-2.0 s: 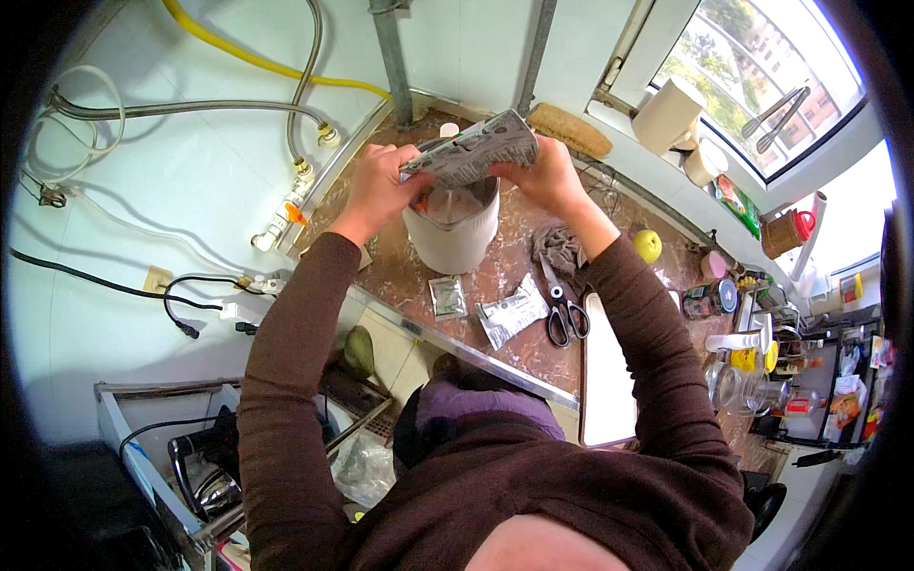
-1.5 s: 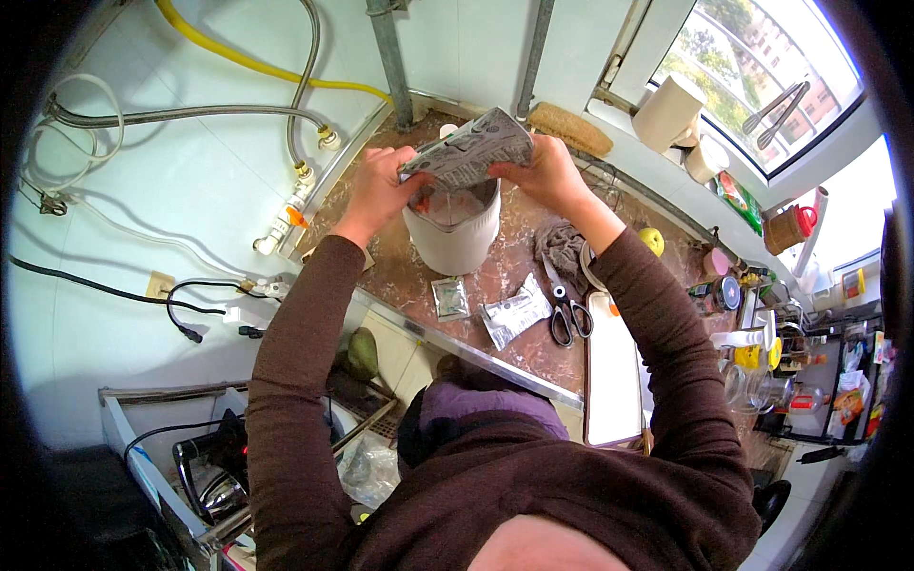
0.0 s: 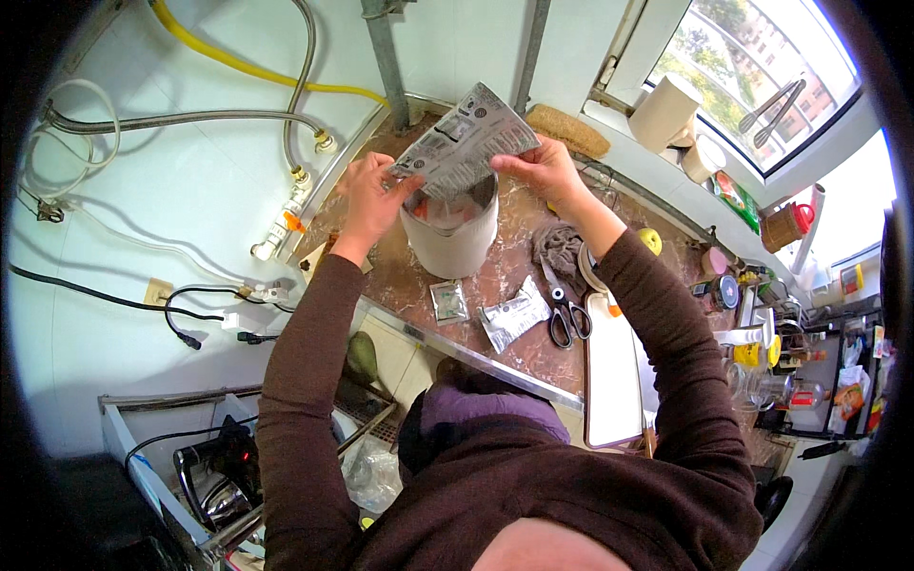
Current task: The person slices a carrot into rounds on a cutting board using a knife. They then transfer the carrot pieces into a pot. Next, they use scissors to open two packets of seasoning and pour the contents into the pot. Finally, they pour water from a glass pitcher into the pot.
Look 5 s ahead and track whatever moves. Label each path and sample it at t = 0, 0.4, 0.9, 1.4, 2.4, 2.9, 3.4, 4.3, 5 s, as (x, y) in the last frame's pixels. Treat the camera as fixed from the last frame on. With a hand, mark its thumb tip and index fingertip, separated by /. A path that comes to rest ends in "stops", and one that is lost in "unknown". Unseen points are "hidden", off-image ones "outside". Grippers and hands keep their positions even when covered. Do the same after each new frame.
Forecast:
silver printed foil packet: (466, 143) (465, 146) (468, 141) (471, 139) (476, 145) (475, 154) (473, 156) (477, 165) (476, 179)
left hand: (421, 182)/(403, 169) (424, 185)/(406, 172) (423, 179)/(402, 168) (426, 177)/(403, 172) (418, 169)/(411, 162) (424, 169)/(419, 161) (434, 172)/(427, 158) (429, 173)/(420, 174) (426, 191)/(420, 186)
right hand: (492, 158)/(495, 157) (483, 164)/(483, 150) (468, 174)/(466, 166) (462, 176)/(461, 163) (493, 152)/(500, 131) (497, 142)/(514, 132) (498, 146)/(514, 137) (497, 174)/(506, 156) (508, 184)/(517, 169)

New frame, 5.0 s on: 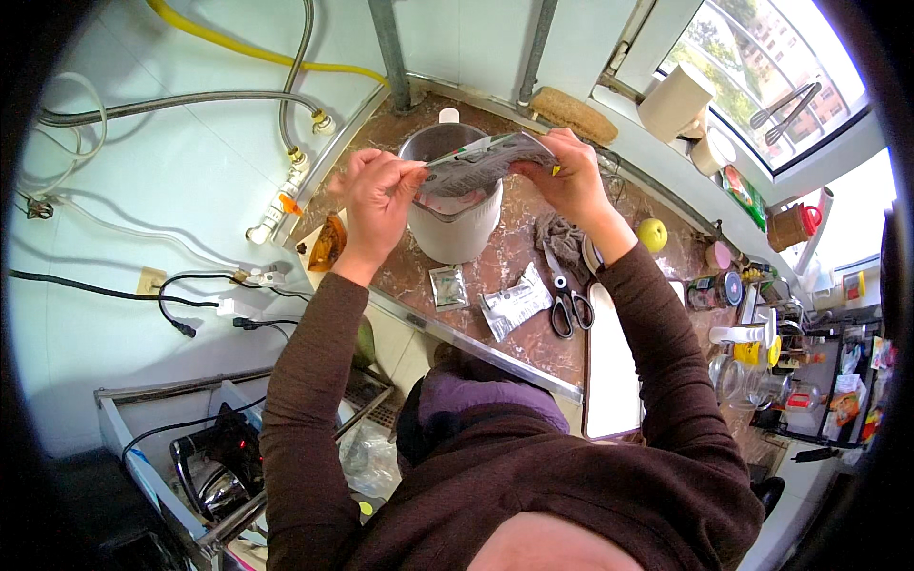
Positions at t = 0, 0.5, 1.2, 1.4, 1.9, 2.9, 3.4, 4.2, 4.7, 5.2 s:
silver printed foil packet: (480, 163) (475, 155) (475, 144) (474, 143) (471, 133) (461, 119) (461, 107) (467, 124) (471, 134) (473, 123)
left hand: (427, 175)/(420, 170) (419, 173)/(416, 158) (419, 181)/(402, 163) (420, 178)/(404, 169) (427, 174)/(412, 175) (431, 173)/(418, 164) (422, 167)/(406, 162) (422, 161)/(401, 158) (418, 164)/(402, 161) (426, 164)/(408, 163)
right hand: (513, 170)/(524, 154) (508, 162)/(519, 149) (510, 153)/(514, 137) (507, 153)/(510, 135) (532, 142)/(528, 141) (524, 114)/(522, 116) (526, 108)/(528, 117) (536, 135)/(533, 133) (535, 144)/(534, 138) (535, 138)/(532, 130)

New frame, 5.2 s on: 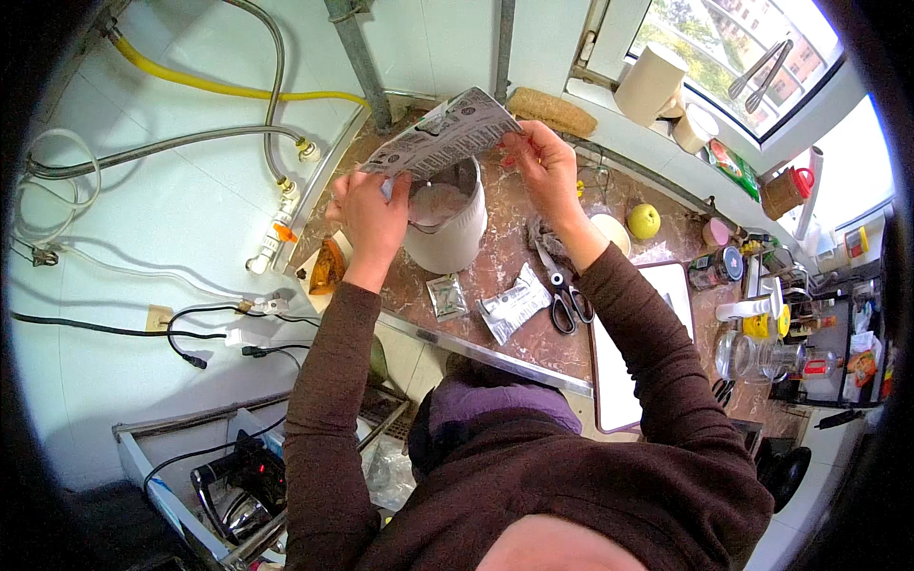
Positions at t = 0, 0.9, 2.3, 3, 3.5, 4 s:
silver printed foil packet: (444, 134) (565, 163) (528, 229) stops
silver foil packet with green front: (514, 304) (514, 304) (503, 307) (511, 298) (481, 302) (437, 283)
black-handled kitchen scissors: (561, 293) (561, 293) (562, 297) (580, 267) (548, 238) (530, 292)
left hand: (406, 179)/(390, 180) (400, 234)/(392, 221) (498, 338)/(474, 300) (531, 332)/(479, 301) (463, 288)/(466, 280) (377, 260)/(395, 248)
right hand: (507, 140)/(504, 133) (595, 200)/(591, 201) (563, 325)/(575, 312) (536, 298)/(558, 293) (511, 299)/(530, 279) (530, 338)/(556, 288)

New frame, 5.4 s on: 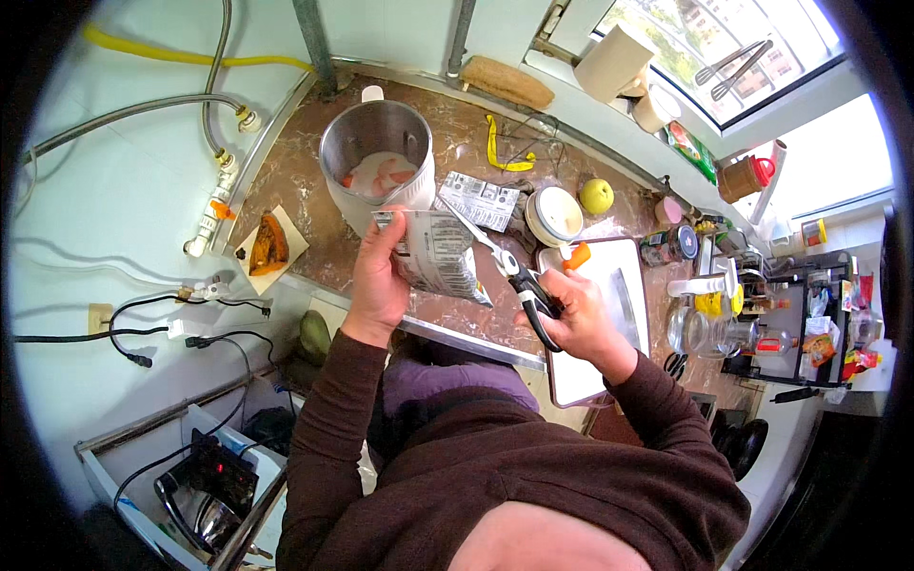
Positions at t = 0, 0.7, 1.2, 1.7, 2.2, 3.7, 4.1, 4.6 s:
silver foil packet with green front: (436, 254) (364, 253) (311, 218) (315, 206) (325, 201) (384, 163) (391, 155) (388, 143)
left hand: (393, 217)/(402, 206) (300, 221)/(315, 212) (255, 186)/(271, 176) (289, 144)/(308, 149) (312, 137)/(319, 148) (345, 164)/(370, 126) (348, 152)/(370, 118) (357, 144)/(364, 117)
right hand: (516, 315)/(549, 304) (508, 306)/(525, 295) (444, 291)/(448, 260) (338, 244)/(329, 252) (352, 216)/(327, 236) (424, 175)/(405, 184) (445, 170)/(438, 161) (399, 173)/(407, 146)

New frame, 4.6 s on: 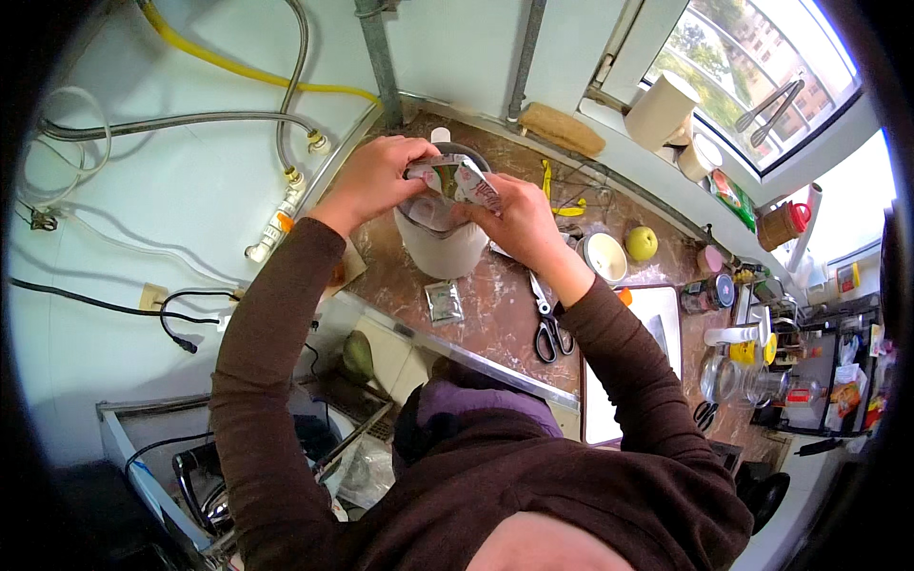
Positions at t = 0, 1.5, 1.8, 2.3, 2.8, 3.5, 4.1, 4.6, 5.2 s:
silver foil packet with green front: (453, 183) (451, 167) (450, 167) (449, 164) (448, 169) (450, 169) (448, 179) stops
left hand: (425, 181)/(432, 157) (418, 177)/(413, 161) (415, 176)/(408, 167) (415, 180)/(405, 175) (416, 183)/(405, 180) (416, 183)/(410, 165) (422, 190)/(413, 170) stops
right hand: (461, 211)/(470, 188) (495, 179)/(487, 160) (493, 175)/(487, 158) (478, 174)/(483, 152) (466, 180)/(484, 165) (481, 177)/(486, 168) (462, 196)/(474, 160) (469, 173)/(470, 155) (481, 153)/(486, 164)

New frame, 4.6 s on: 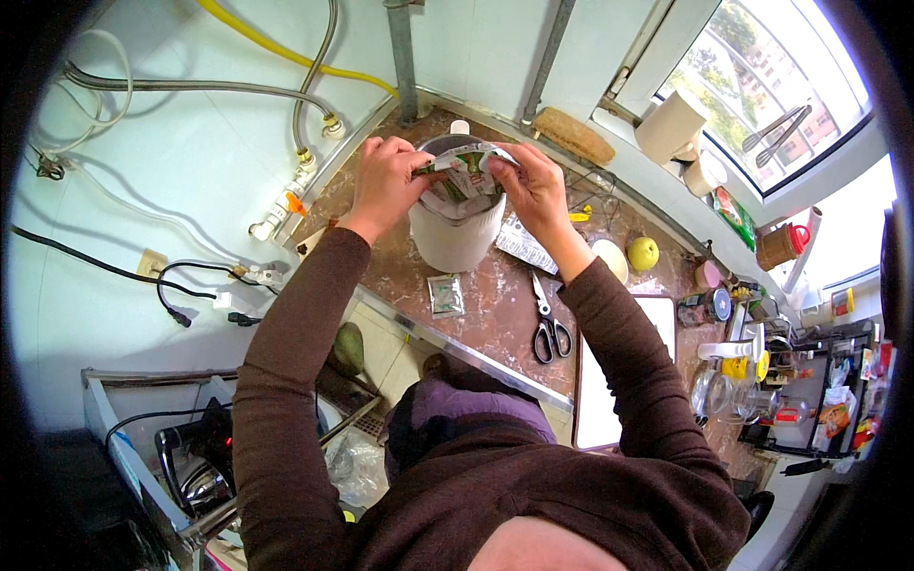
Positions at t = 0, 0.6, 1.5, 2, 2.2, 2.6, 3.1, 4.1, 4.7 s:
silver foil packet with green front: (464, 171) (469, 171) (470, 171) (475, 171) (474, 171) (471, 163) (471, 160) stops
left hand: (434, 177)/(431, 163) (434, 176)/(430, 166) (432, 179)/(433, 162) (421, 179)/(422, 165) (420, 178)/(420, 165) (420, 179)/(418, 166) (417, 177)/(412, 164) (422, 176)/(417, 162) (421, 173)/(416, 158)
right hand: (489, 165)/(490, 148) (501, 147)/(504, 159) (502, 151)/(502, 155) (514, 183)/(518, 175) (510, 187)/(514, 177) (521, 167)/(526, 166) (510, 165)/(515, 157) (473, 171)/(482, 152) (469, 167)/(480, 151)

